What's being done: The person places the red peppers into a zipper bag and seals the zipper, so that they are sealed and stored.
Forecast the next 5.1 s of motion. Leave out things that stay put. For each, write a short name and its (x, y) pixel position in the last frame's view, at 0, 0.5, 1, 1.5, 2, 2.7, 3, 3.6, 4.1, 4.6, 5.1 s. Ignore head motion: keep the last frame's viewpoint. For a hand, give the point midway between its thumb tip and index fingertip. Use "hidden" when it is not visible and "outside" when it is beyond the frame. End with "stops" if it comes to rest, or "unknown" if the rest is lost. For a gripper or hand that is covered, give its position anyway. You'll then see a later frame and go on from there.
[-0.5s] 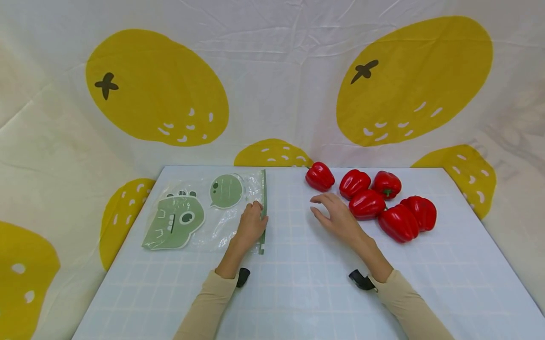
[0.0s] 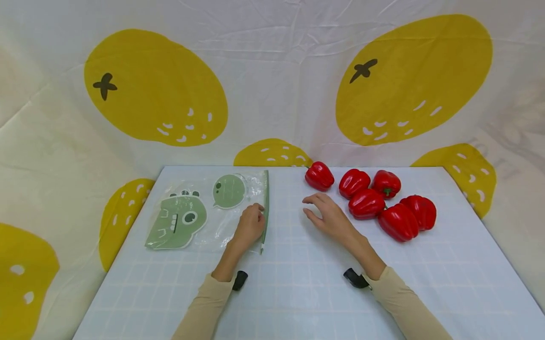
clear zipper bag with green dinosaur print: (212, 210) (220, 208) (221, 209) (221, 209) (221, 209) (221, 211) (222, 210) (222, 209) stops
left hand: (261, 215) (266, 216) (266, 217) (266, 217) (265, 216) (261, 214) (257, 211) (256, 205) (260, 203) (263, 202) (266, 201)

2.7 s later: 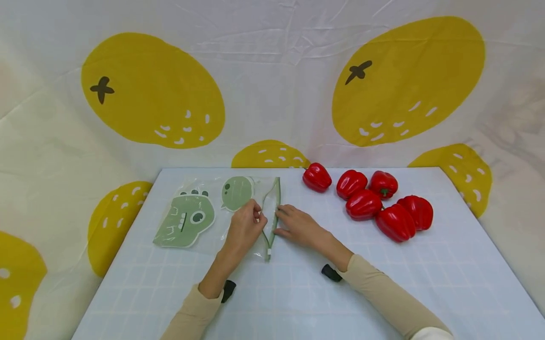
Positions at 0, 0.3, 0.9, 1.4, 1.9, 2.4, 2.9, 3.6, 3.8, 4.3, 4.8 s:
red bell pepper: (317, 177) (317, 177) (317, 177) (317, 177) (317, 177) (317, 177) (317, 177) (314, 182) (312, 183) (303, 189) (292, 194)
left hand: (258, 215) (255, 213) (253, 206) (258, 205) (260, 203) (263, 203) stops
right hand: (274, 224) (274, 222) (275, 215) (281, 203) (299, 182) (309, 172) (310, 173) (313, 176) (312, 177) (306, 180) (297, 186)

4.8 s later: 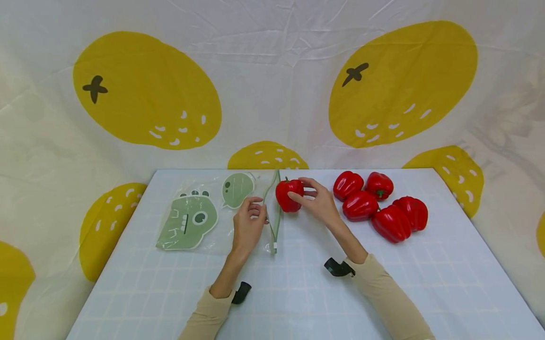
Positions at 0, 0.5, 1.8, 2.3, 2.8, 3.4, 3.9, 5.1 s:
red bell pepper: (290, 195) (283, 202) (275, 204) (274, 204) (266, 204) (257, 201) (254, 199) (246, 199)
left hand: (263, 205) (264, 206) (271, 214) (266, 216) (265, 213) stops
right hand: (295, 187) (288, 192) (279, 195) (279, 196) (273, 197) (266, 195) (263, 194) (261, 196)

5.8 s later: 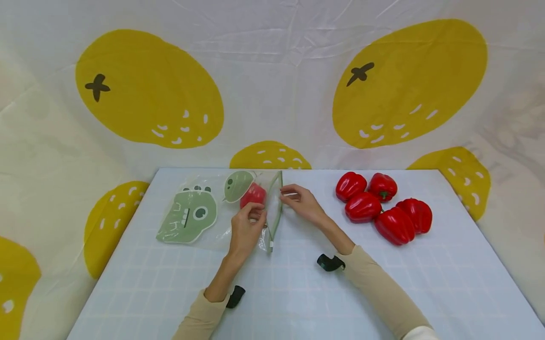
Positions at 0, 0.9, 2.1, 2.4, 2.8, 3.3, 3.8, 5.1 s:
red bell pepper: (363, 208) (363, 208) (363, 207) (362, 207) (359, 207) (355, 208) (350, 207) (321, 194)
right hand: (281, 194) (320, 186) (364, 201) (366, 203) (363, 206) (358, 206) (352, 206) (328, 192)

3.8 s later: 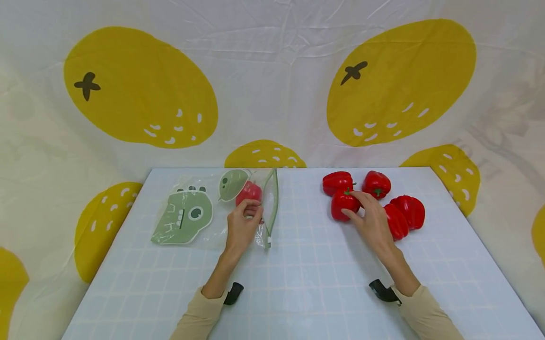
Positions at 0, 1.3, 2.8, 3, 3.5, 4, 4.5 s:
red bell pepper: (249, 195) (249, 195) (249, 195) (243, 196) (234, 198) (228, 197) (222, 196)
red bell pepper: (345, 205) (317, 192) (275, 193) (272, 194) (262, 197) (253, 197) (249, 195)
right hand: (347, 204) (324, 190) (279, 189) (275, 191) (268, 194) (264, 195) (260, 194)

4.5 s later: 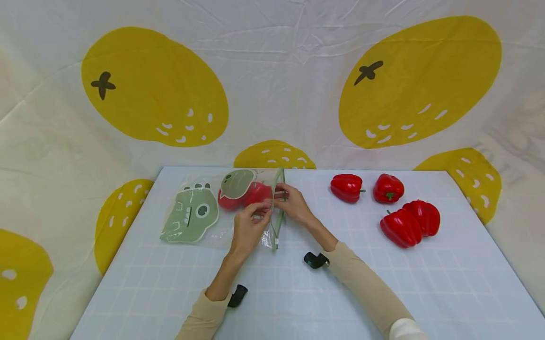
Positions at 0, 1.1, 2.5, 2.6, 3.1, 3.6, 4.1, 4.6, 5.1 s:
right hand: (269, 195) (264, 196) (308, 183) (311, 182) (336, 179) (350, 182) (353, 186) (351, 186) (347, 185)

